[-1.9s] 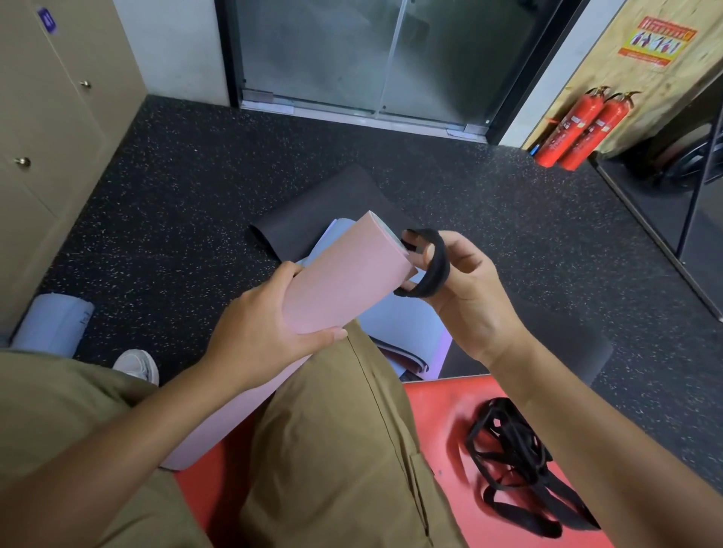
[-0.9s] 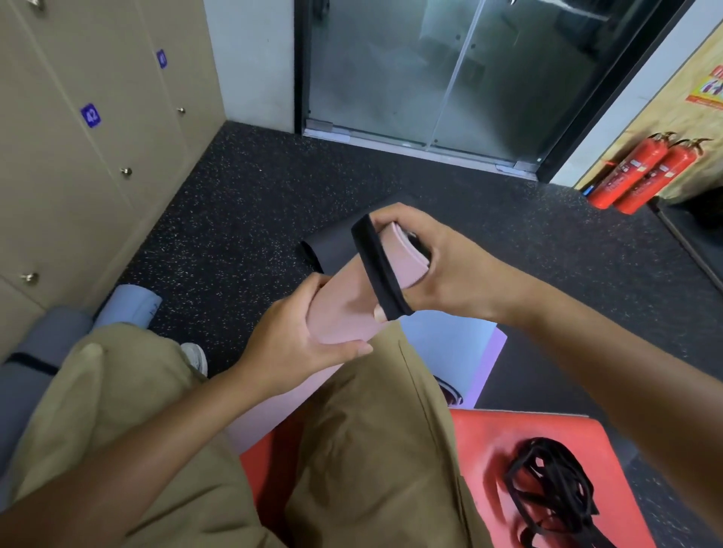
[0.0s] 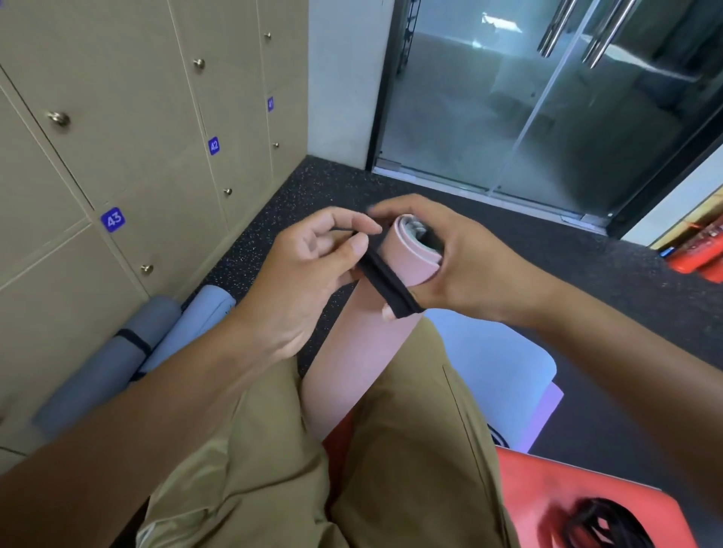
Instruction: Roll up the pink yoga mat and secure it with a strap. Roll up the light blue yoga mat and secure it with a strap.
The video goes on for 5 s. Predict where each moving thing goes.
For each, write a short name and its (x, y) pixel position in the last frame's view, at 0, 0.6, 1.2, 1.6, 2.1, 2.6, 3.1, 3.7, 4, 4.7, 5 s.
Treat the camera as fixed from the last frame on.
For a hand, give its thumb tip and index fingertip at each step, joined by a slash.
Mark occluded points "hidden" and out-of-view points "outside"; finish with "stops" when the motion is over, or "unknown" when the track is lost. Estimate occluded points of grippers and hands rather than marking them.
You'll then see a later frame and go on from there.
pink yoga mat: (367, 322) (384, 323) (392, 321) (388, 318) (355, 246) (238, 206) (150, 320) (131, 379) (126, 390) (138, 398) (153, 347)
black elastic strap: (384, 278) (392, 314) (387, 341) (388, 340) (370, 230) (257, 166) (172, 270) (145, 343) (152, 348) (170, 342) hidden
left hand: (363, 245)/(374, 238) (357, 291)/(369, 277) (370, 321)/(365, 309) (387, 346)/(380, 303) (374, 245)/(360, 216) (274, 189)/(252, 160) (195, 279)/(161, 264) (166, 345)/(126, 339) (167, 355)/(134, 343) (207, 308)/(196, 296) (282, 291)/(278, 280)
right hand: (382, 317)/(370, 209) (395, 335)/(478, 215) (386, 347)/(405, 306) (400, 334)/(412, 290) (424, 275)/(428, 235) (361, 266)/(357, 245) (308, 287)/(306, 275) (278, 307)/(277, 301) (281, 315)/(279, 310) (313, 293)/(312, 287) (362, 298)/(364, 293)

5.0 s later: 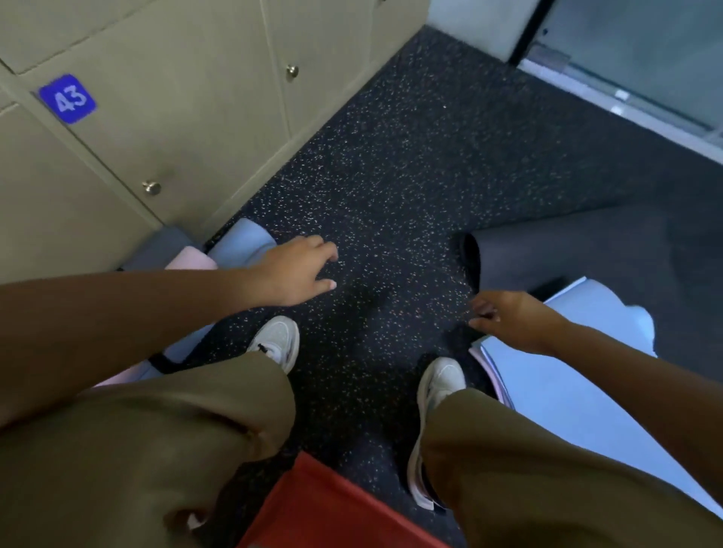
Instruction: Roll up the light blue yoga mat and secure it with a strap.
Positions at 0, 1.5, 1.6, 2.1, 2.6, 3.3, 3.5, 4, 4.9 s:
light blue yoga mat: (599, 395) outside outside hidden hidden hidden hidden hidden hidden
left hand: (334, 282)/(334, 256) (598, 321)/(582, 290) (722, 338)/(694, 300) unknown
right hand: (471, 325)/(475, 310) outside outside unknown

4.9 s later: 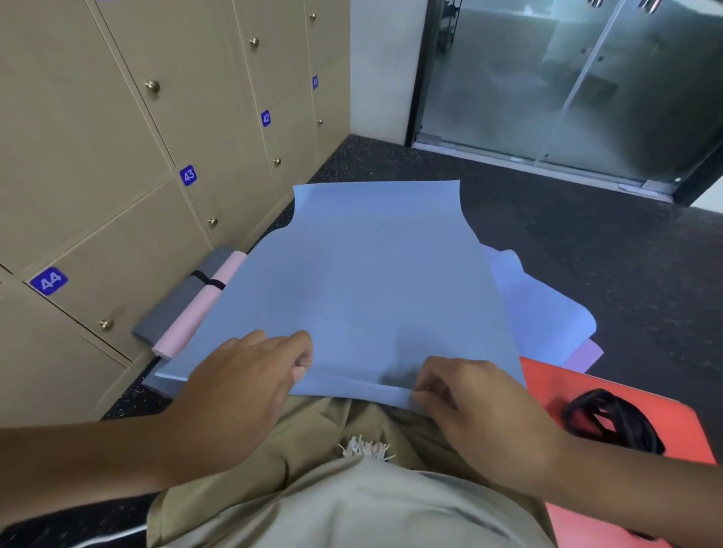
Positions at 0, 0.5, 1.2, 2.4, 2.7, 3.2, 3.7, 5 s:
light blue yoga mat: (367, 296) (372, 293) (369, 299) (369, 284) (369, 281) (369, 274) (370, 256) (367, 243)
left hand: (290, 363)/(294, 378) (301, 363)/(302, 372) (315, 375)/(300, 378) (320, 335)/(308, 340) (325, 367)/(308, 344) (326, 324)/(308, 335) (329, 300)/(315, 314) (339, 313)/(323, 292)
right hand: (417, 391)/(427, 403) (421, 384)/(413, 378) (416, 389)/(427, 382) (423, 346)/(432, 352) (423, 364)/(434, 353) (420, 346)/(438, 346) (418, 317)/(428, 321) (410, 297)/(418, 293)

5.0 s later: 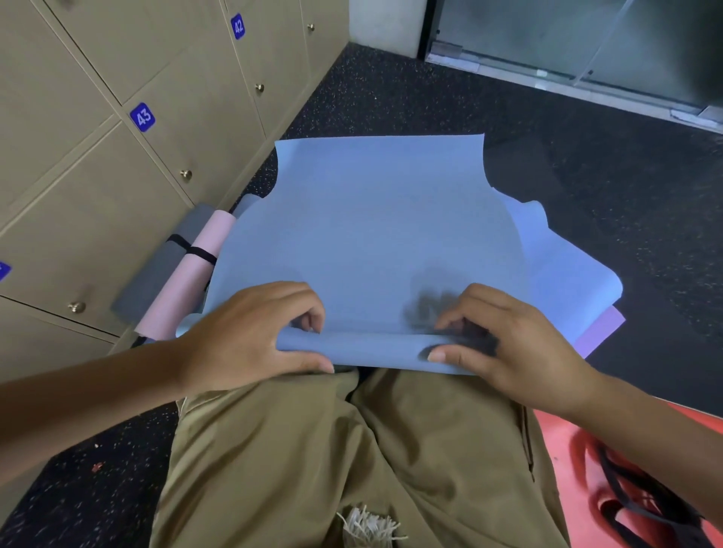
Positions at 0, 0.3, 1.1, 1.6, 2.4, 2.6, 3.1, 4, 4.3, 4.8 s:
light blue yoga mat: (373, 262) (376, 253) (377, 235) (379, 230) (382, 209) (381, 207) (377, 205) (377, 193) stops
left hand: (335, 368)/(313, 335) (337, 334)/(320, 320) (343, 314)/(329, 293) (351, 287)/(341, 277) (355, 258)/(346, 259) (356, 248)/(347, 235) (358, 253)/(341, 233) (356, 220)/(343, 214) (361, 202)/(345, 212) (362, 236)/(331, 195)
right hand: (433, 350)/(442, 333) (428, 356)/(448, 322) (435, 292)/(440, 279) (430, 305)/(445, 281) (438, 239)/(456, 257) (428, 226)/(461, 253) (429, 207)/(451, 224) (428, 203)/(438, 202) (422, 207)/(437, 208) (420, 178)/(445, 208)

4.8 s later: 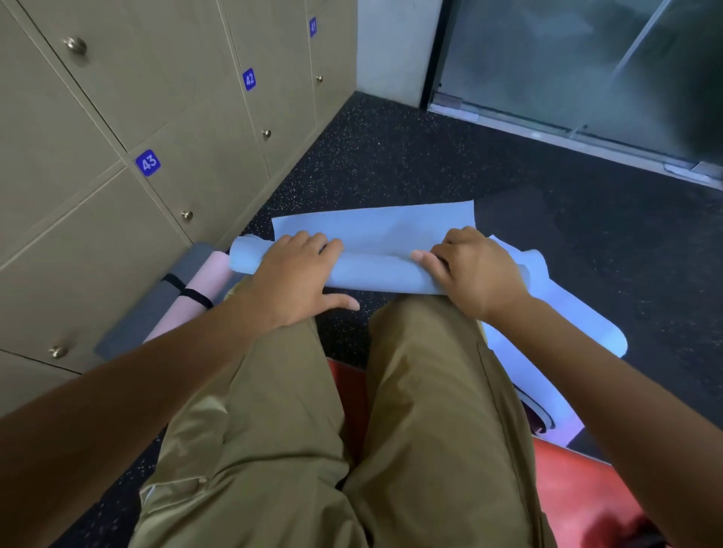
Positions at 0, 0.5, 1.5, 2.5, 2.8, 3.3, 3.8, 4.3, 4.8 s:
light blue yoga mat: (377, 260) (382, 258) (387, 203) (351, 458) (348, 451) (345, 423) (349, 400) (352, 368) (356, 350)
left hand: (358, 303)/(328, 256) (359, 276)/(342, 244) (358, 217)/(309, 171) outside/(275, 475) (323, 536)/(295, 458) (327, 474)/(317, 420) (315, 406)/(323, 382) (332, 380)/(330, 333) (351, 385)/(341, 325)
right hand: (420, 249)/(444, 276) (415, 259)/(438, 255) (433, 227)/(474, 188) (418, 546)/(468, 464) (418, 521)/(452, 449) (416, 469)/(437, 417) (419, 397)/(423, 389) (419, 376)/(436, 359) (418, 328)/(422, 332)

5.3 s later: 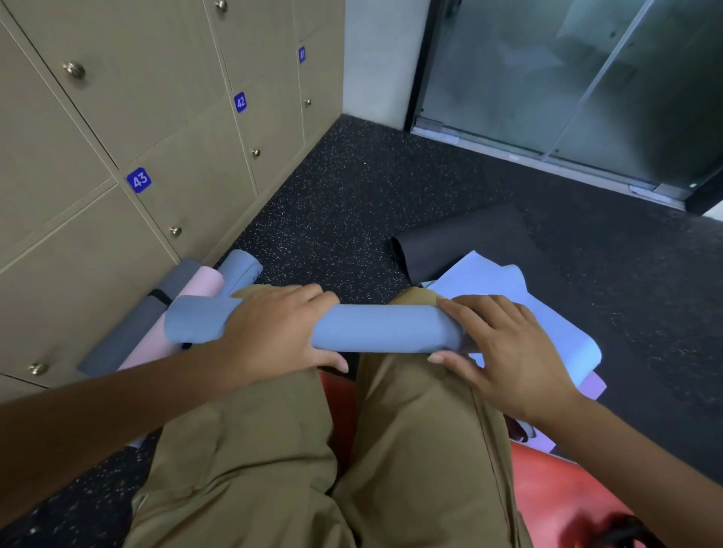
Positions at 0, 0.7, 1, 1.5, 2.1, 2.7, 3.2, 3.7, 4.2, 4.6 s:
light blue yoga mat: (339, 327) (375, 266) (422, 208) (376, 327) (348, 333) (331, 336) (378, 330) (442, 328) (398, 344) (394, 343)
left hand: (349, 370)/(326, 315) (407, 304)/(377, 251) (453, 245)/(410, 201) (422, 332)/(389, 266) (402, 330)/(361, 265) (390, 293)/(349, 242) (450, 298)/(403, 239) (538, 344)/(514, 284) (531, 378)/(510, 323) (526, 377)/(507, 321)
right hand: (435, 348)/(444, 304) (475, 278)/(501, 204) (551, 127)/outside (360, 279)/(373, 111) (335, 298)/(328, 161) (308, 284)/(292, 167) (409, 248)/(414, 155) (669, 382)/(665, 295) (640, 537)/(645, 512) (625, 536)/(619, 519)

